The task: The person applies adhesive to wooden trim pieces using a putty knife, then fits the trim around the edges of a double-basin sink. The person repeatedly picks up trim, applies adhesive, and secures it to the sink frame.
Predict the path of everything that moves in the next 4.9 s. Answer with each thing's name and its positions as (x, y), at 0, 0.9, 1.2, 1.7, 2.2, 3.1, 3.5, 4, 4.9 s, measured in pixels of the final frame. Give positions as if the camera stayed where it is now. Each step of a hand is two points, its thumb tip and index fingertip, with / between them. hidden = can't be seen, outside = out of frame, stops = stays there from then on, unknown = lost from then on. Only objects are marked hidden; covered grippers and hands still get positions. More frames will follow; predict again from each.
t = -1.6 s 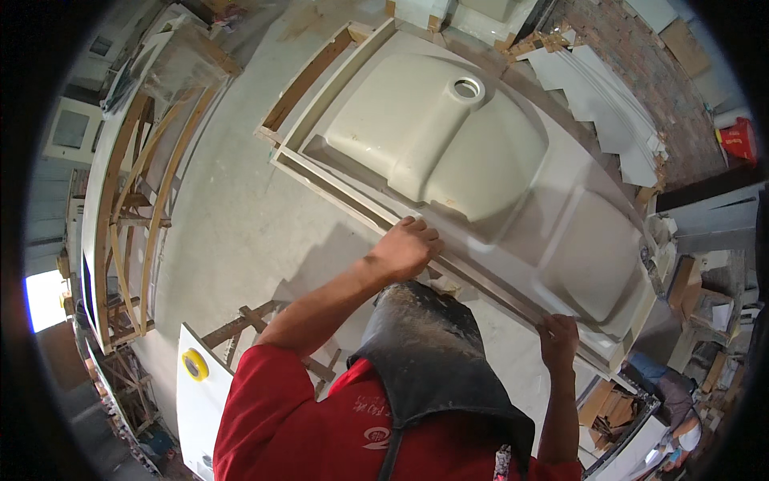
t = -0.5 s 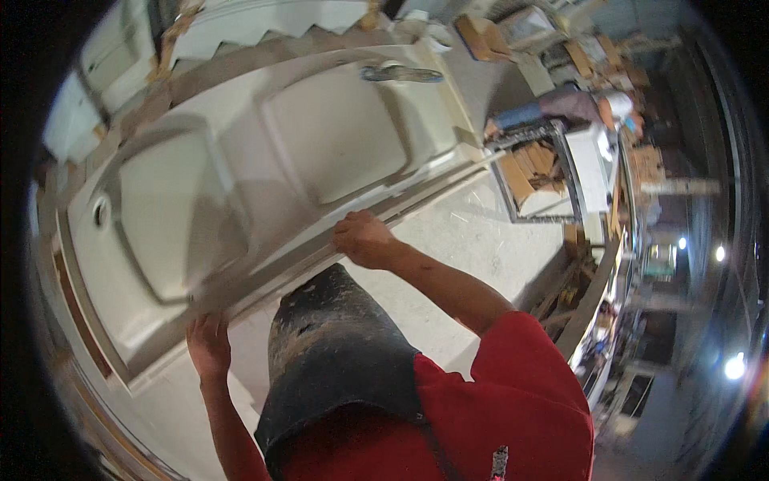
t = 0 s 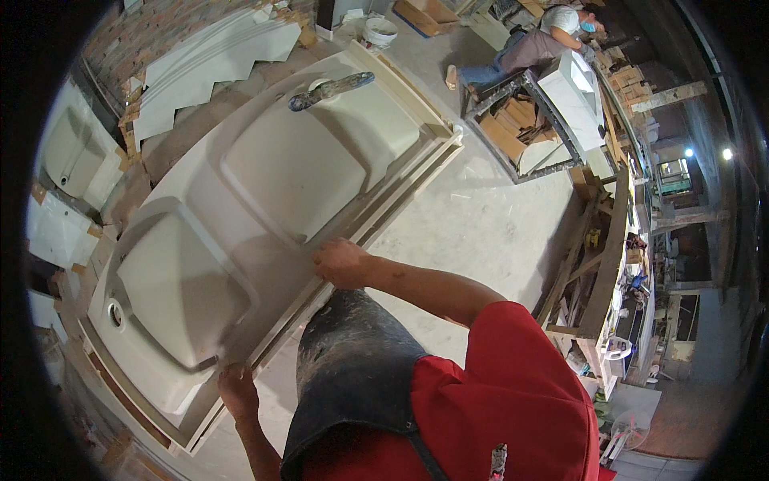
long cream trim strip: (310, 305) (305, 307) (304, 308) (292, 327) (277, 337) (276, 338) (274, 332) (261, 352) (265, 342)
left hand: (248, 369)/(241, 365) (263, 373)/(250, 362) (265, 371)/(252, 361) (272, 358)/(265, 353) (247, 379)/(245, 377) (259, 369)/(251, 367) (206, 416)/(205, 428) (190, 423)/(194, 417) (189, 422)/(195, 415)
right hand: (328, 275)/(331, 274) (343, 282)/(336, 275) (348, 273)/(343, 268) (355, 260)/(349, 252) (345, 269)/(338, 261) (341, 271)/(332, 260) (340, 281)/(324, 267) (291, 312)/(296, 300) (289, 311)/(300, 297)

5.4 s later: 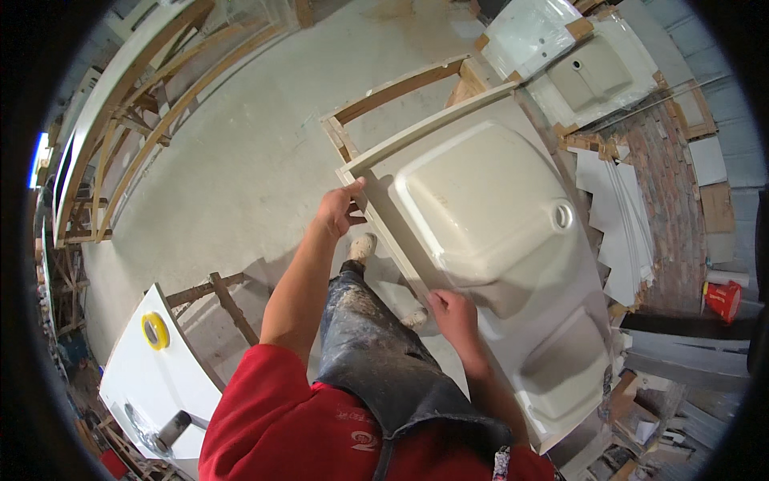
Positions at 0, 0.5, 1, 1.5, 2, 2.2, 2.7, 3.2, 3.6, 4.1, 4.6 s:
long cream trim strip: (447, 325) (418, 288) (412, 280) (415, 276) (412, 292) (421, 291) (422, 289) (429, 297) (448, 328) (485, 374) (512, 404)
left hand: (361, 179)/(363, 186) (370, 196)/(370, 196) (371, 199)/(369, 197) (369, 206)/(368, 201) (366, 200)/(366, 199) (351, 206)/(339, 182) (318, 209)/(325, 177) (344, 241)/(357, 210) (396, 284)/(417, 268) (472, 377)/(499, 370) (513, 429)/(530, 422)
right hand: (431, 293)/(434, 292) (377, 222)/(391, 229) (376, 224)/(393, 234) (377, 227)/(390, 236) (368, 230)/(383, 231) (363, 240)/(378, 229) (368, 237)/(375, 233) (386, 269)/(400, 254) (432, 367)/(452, 362) (405, 430)/(405, 431) (401, 460)/(397, 460)

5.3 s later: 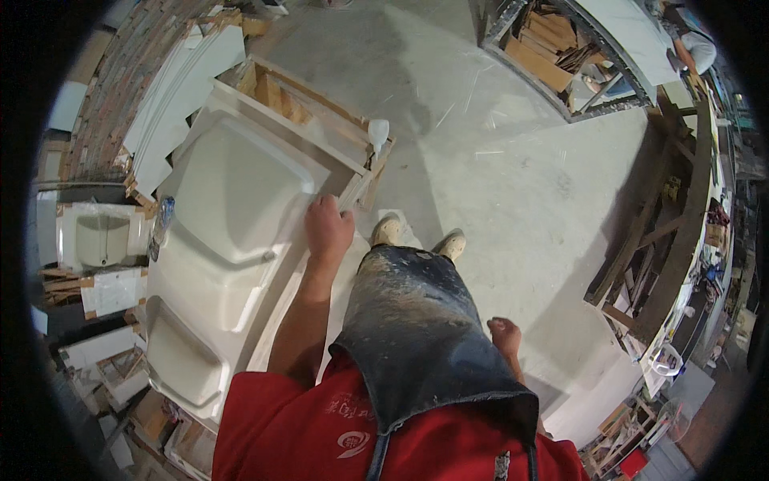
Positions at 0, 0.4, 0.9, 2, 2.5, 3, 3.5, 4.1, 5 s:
slim yellow utility knife: hidden hidden hidden hidden (714, 228) (714, 228) (712, 232) (731, 255) (665, 187)
lit cigarette: (501, 465) (501, 465) (501, 465) (501, 465) (741, 259) (740, 208) (723, 185) (736, 236) (751, 226)
left hand: (348, 210)/(334, 205) (331, 211)/(319, 196) (393, 152)/(371, 135) (752, 261)/(745, 285) (756, 236)/(752, 256) (748, 198)/(744, 212) (734, 184)/(728, 190) (745, 225)/(737, 240) (754, 261)/(754, 232)
right hand: (491, 320)/(495, 318) (517, 312)/(518, 312) (534, 304)/(531, 303) (680, 277)/(678, 275) (713, 242)/(711, 240) (722, 237)/(721, 239) (709, 233)/(708, 236) (729, 257)/(727, 262) (669, 182)/(664, 181)

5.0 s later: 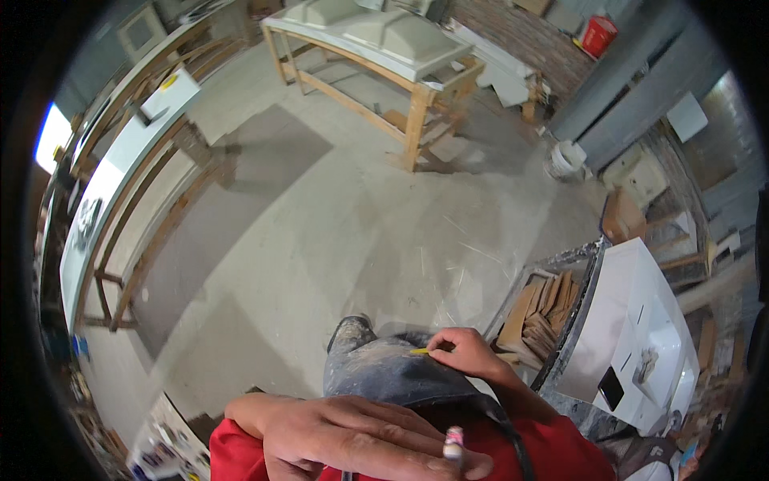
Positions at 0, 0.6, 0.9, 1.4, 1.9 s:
long cream trim strip: (336, 47) (336, 47) (336, 47) (336, 47) (357, 63)
slim yellow utility knife: (423, 351) (477, 158) (487, 106) (426, 65) (408, 88)
lit cigarette: (453, 449) (539, 41) (520, 29) stops
left hand: outside/(444, 472) (514, 16)/(539, 24) (445, 31)/(446, 34) (409, 86)/(391, 90) (408, 86)/(401, 92)
right hand: (434, 349)/(432, 344) (499, 166)/(482, 164) (490, 102)/(484, 101) (431, 62)/(431, 62) (414, 84)/(414, 86)

